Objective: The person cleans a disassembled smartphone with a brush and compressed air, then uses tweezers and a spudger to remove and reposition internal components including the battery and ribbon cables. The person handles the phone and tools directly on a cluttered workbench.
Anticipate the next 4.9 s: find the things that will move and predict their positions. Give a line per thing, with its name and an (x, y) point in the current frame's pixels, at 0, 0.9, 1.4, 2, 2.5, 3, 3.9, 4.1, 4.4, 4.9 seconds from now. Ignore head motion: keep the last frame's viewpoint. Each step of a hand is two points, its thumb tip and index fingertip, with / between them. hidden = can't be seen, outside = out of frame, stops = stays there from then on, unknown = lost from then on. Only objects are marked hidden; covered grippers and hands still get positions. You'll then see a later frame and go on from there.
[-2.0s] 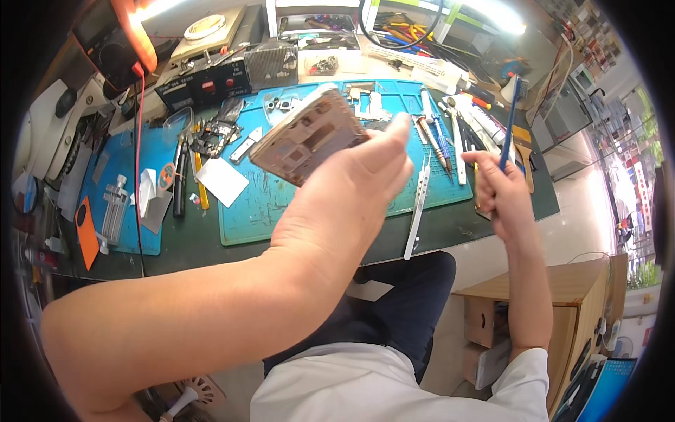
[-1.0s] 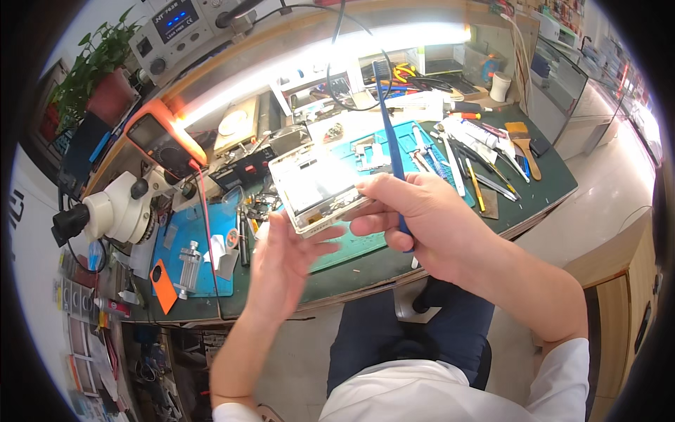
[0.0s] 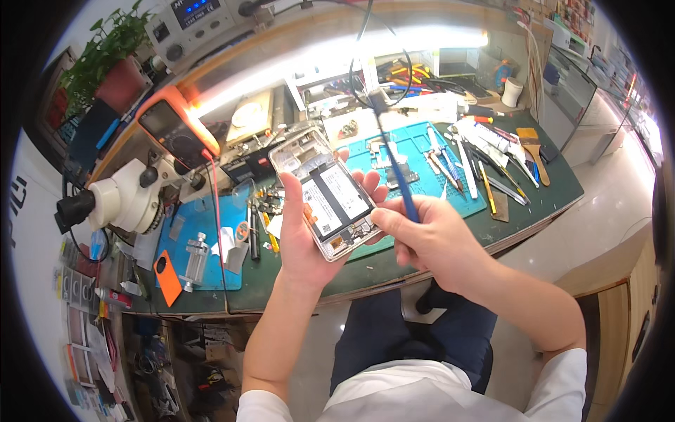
opened smartphone with battery: (325, 192) (286, 238) (280, 237) (279, 237) (278, 240) (279, 252) (291, 305) (296, 306) stops
blue toothbrush: (398, 171) (363, 260) (356, 261) (354, 256) (357, 256) (479, 196) (440, 161) stops
silver metal tweezers: (417, 215) (417, 215) (417, 215) (417, 215) (417, 215) (417, 215) (445, 231) (376, 266) (373, 276) (371, 278)
left hand: (269, 179)/(343, 153) (303, 305)/(305, 206) (287, 296)/(299, 205) (292, 306)/(302, 209) (296, 310)/(301, 208) (316, 313)/(292, 215) (350, 306)/(284, 267) (347, 308)/(288, 264) (352, 313)/(285, 271) (345, 320)/(277, 265)
right hand: (379, 215)/(373, 222) (414, 295)/(388, 271) (411, 297)/(380, 276) (410, 290)/(379, 272) (416, 288)/(386, 269) (501, 209)/(485, 185) (433, 241)/(437, 227) (360, 290)/(364, 265) (347, 294)/(351, 274) (346, 293)/(348, 271)

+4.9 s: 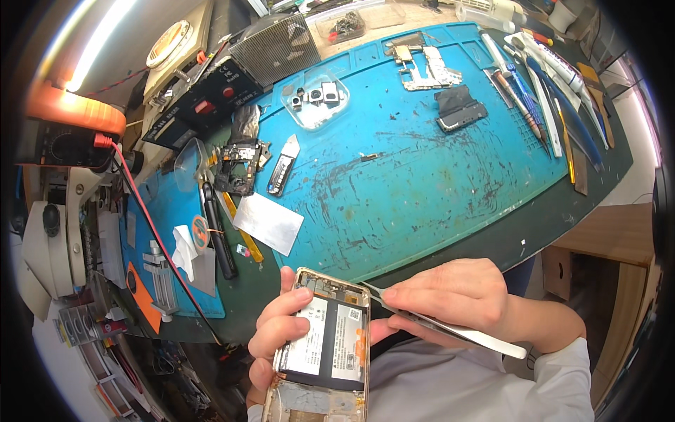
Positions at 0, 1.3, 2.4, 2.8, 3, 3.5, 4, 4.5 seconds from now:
silver metal tweezers: (443, 325) (447, 318) (448, 326) (454, 319) (455, 315) (450, 321) stops
left hand: (381, 332)/(271, 342) (381, 322)/(300, 319) (366, 329)/(280, 319) (380, 327)/(292, 314) (394, 321)/(282, 323) (393, 325)/(283, 319) (389, 324)/(284, 310) (391, 324)/(279, 311)

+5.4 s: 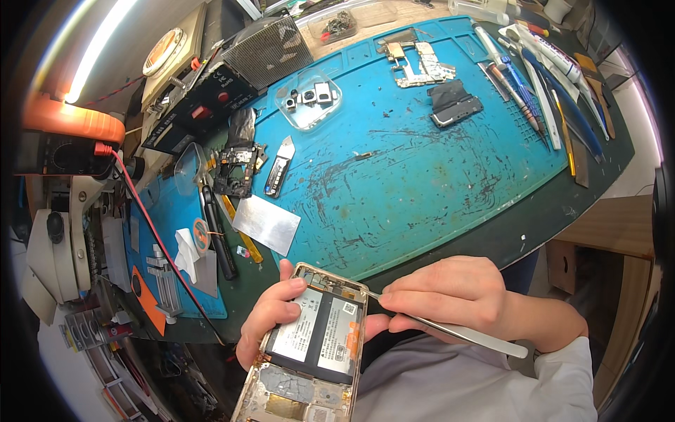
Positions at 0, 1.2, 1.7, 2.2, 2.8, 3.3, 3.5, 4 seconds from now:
opened smartphone with battery: (306, 351) (302, 353) (308, 386) (343, 407) (306, 267) (312, 287) (312, 288) (321, 300)
silver metal tweezers: (445, 327) (457, 303) (474, 320) (471, 346) (625, 156) (638, 162) (638, 162) hidden
left hand: (390, 324)/(276, 311) (383, 322)/(279, 312) (397, 366)/(257, 357) (427, 376)/(330, 381) (400, 258)/(279, 207) (403, 280)/(281, 220) (405, 278)/(287, 226) (415, 286)/(296, 233)
right hand: (389, 325)/(389, 301) (397, 307)/(403, 272) (418, 310)/(411, 273) (418, 321)/(416, 302) (575, 116)/(564, 85) (561, 102)/(557, 90) (560, 79)/(558, 71) (565, 135)/(555, 109)

